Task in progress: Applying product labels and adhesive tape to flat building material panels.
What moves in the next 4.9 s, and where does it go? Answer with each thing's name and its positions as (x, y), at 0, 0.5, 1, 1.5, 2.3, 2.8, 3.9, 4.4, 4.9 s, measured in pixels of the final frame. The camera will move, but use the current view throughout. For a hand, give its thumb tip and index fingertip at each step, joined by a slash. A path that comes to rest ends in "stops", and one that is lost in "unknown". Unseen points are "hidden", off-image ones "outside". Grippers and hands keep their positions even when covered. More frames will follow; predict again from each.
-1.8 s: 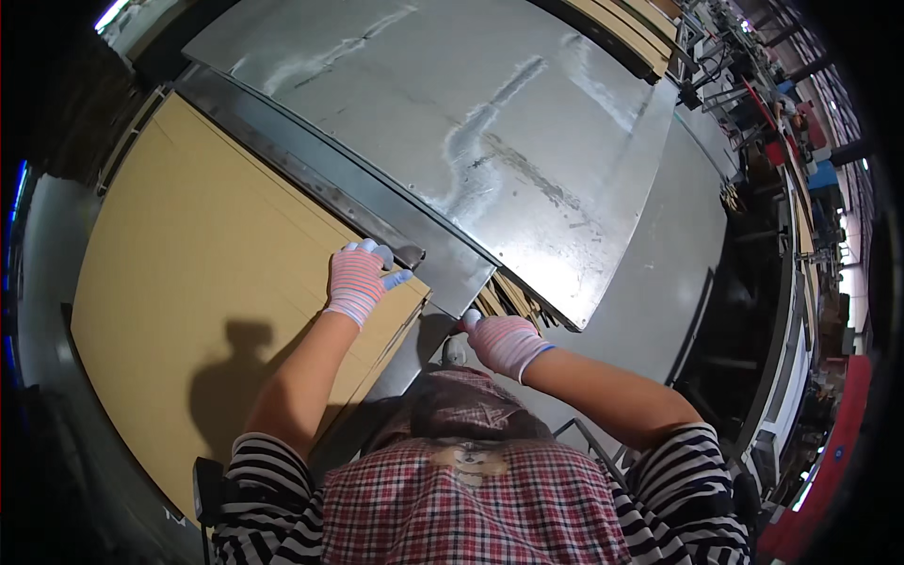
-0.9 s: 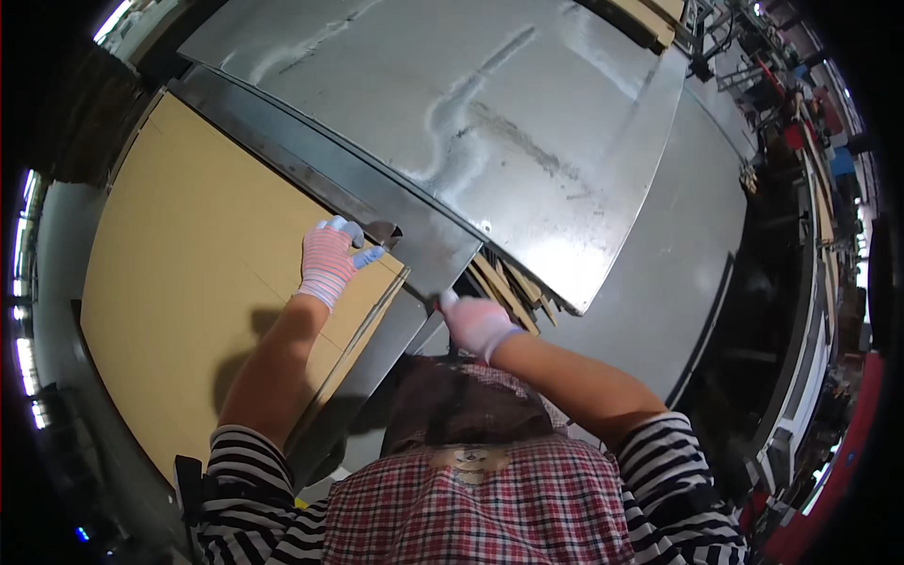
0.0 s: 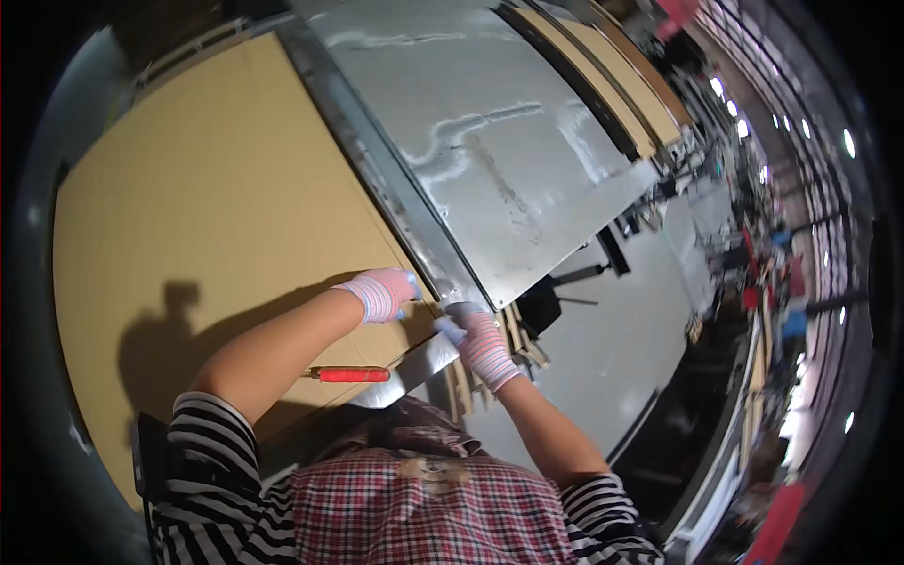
long tan-faced black strip: (347, 167) (347, 167) (521, 396) (587, 458) outside outside outside outside outside
small dark tape roll: (459, 312) (537, 415) (593, 470) (660, 533) outside outside hidden hidden hidden
left hand: (403, 313)/(415, 296) (510, 451)/(515, 433) (567, 481)/(573, 465) (604, 518)/(625, 500) unknown
right hand: (432, 331)/(441, 316) (526, 430)/(518, 428) (598, 487)/(573, 474) (652, 555)/(654, 533) outside outside outside outside outside

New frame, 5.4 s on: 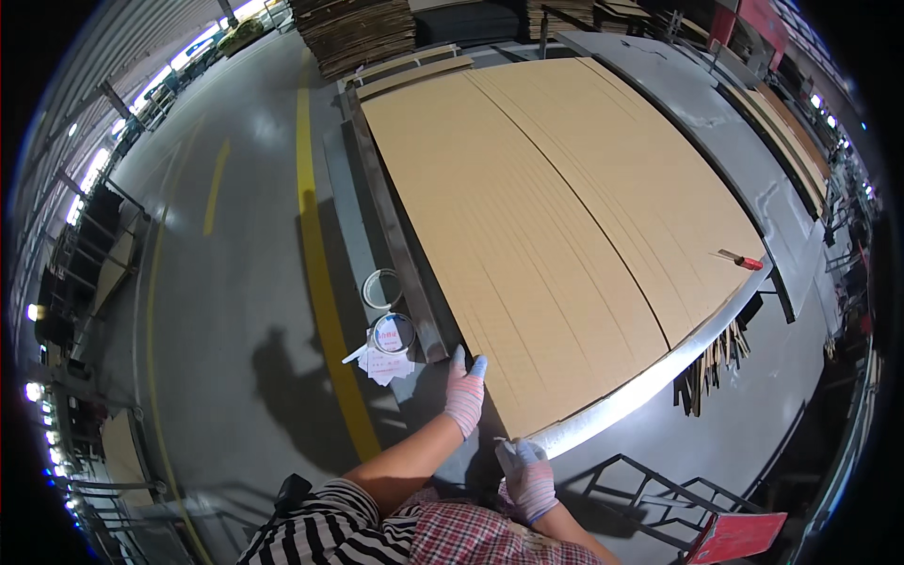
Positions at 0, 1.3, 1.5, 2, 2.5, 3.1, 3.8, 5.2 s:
dark metal side bar: (384, 226) (406, 273) (433, 274) (443, 227) stops
small dark tape roll: hidden (573, 493) (522, 497) hidden hidden hidden hidden hidden
left hand: (483, 357)/(464, 344) (492, 455)/(461, 424) (502, 463)/(480, 423) (281, 423)/(285, 397) (234, 325)/(238, 324) (273, 151)/(275, 151) (380, 93)/(386, 94) (636, 105)/(649, 109)
right hand: (515, 447)/(514, 444) (574, 491)/(565, 490) (509, 501)/(504, 490) (382, 371)/(387, 349) (295, 219)/(310, 210) (377, 166)/(381, 170) (374, 189)/(377, 217) (361, 172)/(339, 187)

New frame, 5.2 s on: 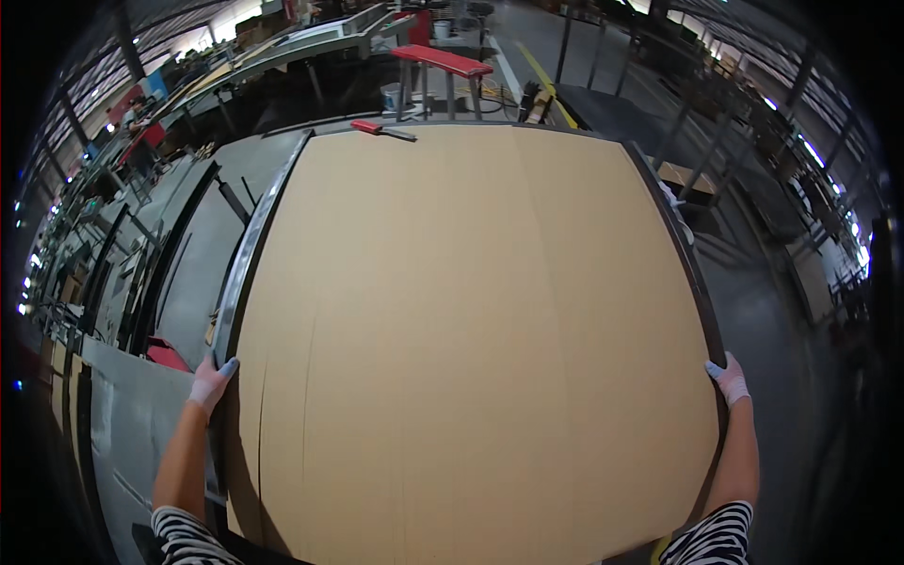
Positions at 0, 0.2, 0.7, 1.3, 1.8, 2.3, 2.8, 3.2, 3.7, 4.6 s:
long rusty brown bar: hidden hidden hidden (475, 448) (479, 436) (465, 427) (480, 530) outside hidden outside
left hand: (234, 362)/(215, 351) (231, 414)/(206, 398) outside/(241, 539) outside outside outside outside outside unknown
right hand: (705, 365)/(719, 353) (723, 405)/(740, 389) (752, 442)/(740, 442) (502, 511)/(495, 500) (466, 435)/(465, 407) (464, 433)/(458, 402) (487, 538)/(476, 522) outside outside outside

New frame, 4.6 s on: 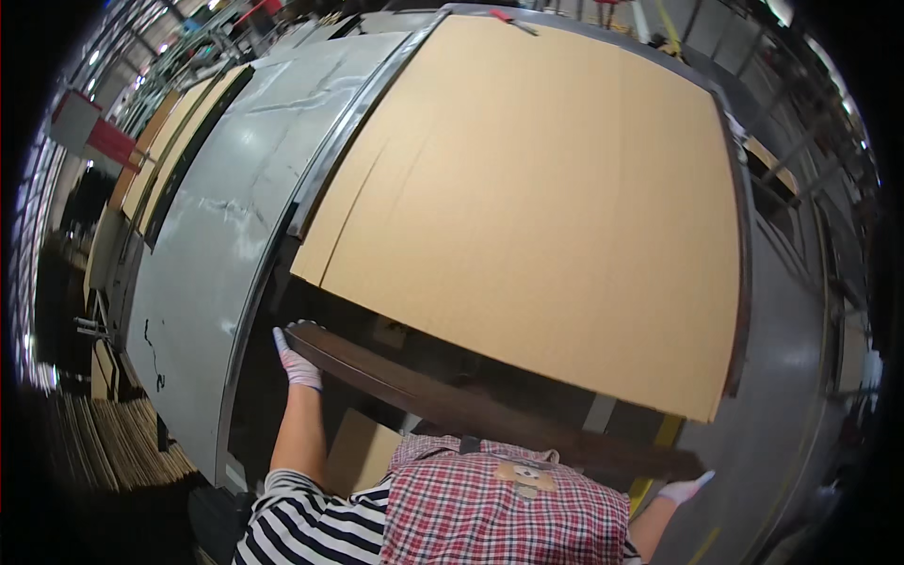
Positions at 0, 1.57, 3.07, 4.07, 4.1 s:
large tan panel of strips: (537, 198) (570, 107) (538, 82) (547, 83) (538, 89)
long rusty brown bar: (487, 417) (553, 153) (504, 140) (505, 123) (497, 125)
left hand: (274, 326)/(294, 316) (333, 133)/(347, 135) (325, 115)/(334, 117) (342, 93)/(342, 99) (341, 93)/(340, 98)
right hand: (717, 460)/(704, 446) (781, 272)/(768, 272) (768, 242)/(756, 239) (770, 229)/(759, 230) (767, 227)/(754, 227)

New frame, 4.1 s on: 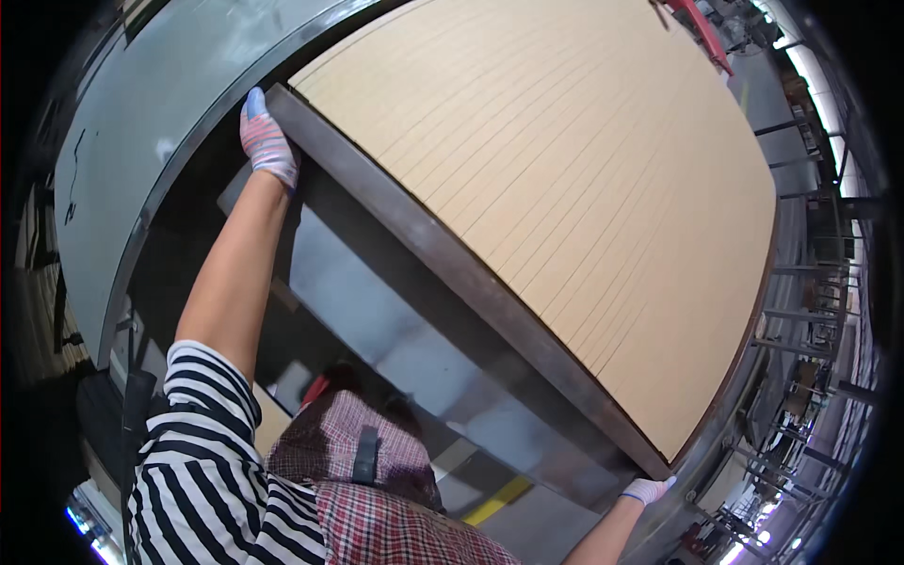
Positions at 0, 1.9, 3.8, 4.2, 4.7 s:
large tan panel of strips: (572, 169) (634, 163) (612, 154) (642, 91) (653, 82)
long rusty brown bar: (466, 278) (478, 401) (506, 303) (582, 161) (607, 134)
left hand: (261, 82)/(267, 80) (187, 139)/(202, 139) (288, 54)/(295, 67) outside/(421, 4) outside
right hand: (680, 474)/(674, 457) (683, 460)/(687, 463) (690, 480)/(675, 470) (725, 368)/(714, 367) (736, 340)/(723, 342)

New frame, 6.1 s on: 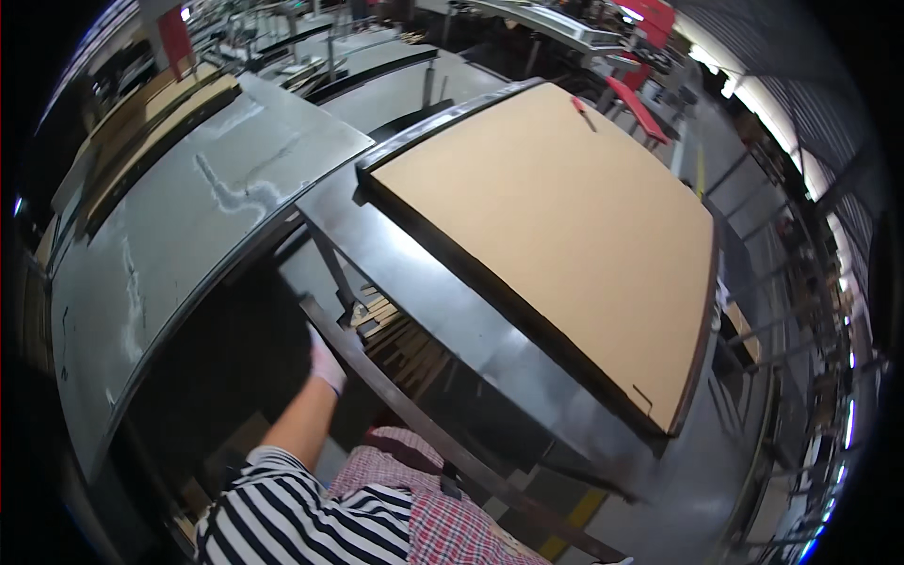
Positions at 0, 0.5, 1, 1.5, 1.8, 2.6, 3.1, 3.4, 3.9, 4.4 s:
long rusty brown bar: (445, 445) (518, 505) hidden hidden hidden hidden hidden hidden hidden hidden
small dark tape roll: hidden (440, 453) (611, 496) (606, 449) (600, 453) (565, 478) hidden hidden hidden hidden
left hand: (308, 314)/(340, 317) (439, 425)/(454, 439) (616, 496)/(615, 491) (610, 441)/(604, 439) (605, 444)/(602, 437) (567, 463)/(545, 461) (605, 416)/(584, 419) (614, 418)/(592, 423) (629, 408)/(604, 414) (621, 410)/(593, 419)
right hand: (632, 555)/(624, 553) (582, 561)/(576, 554) outside (684, 517)/(676, 510) (701, 425)/(694, 412) (697, 211)/(696, 201) (671, 188)/(667, 181) (663, 191)/(659, 184) stops

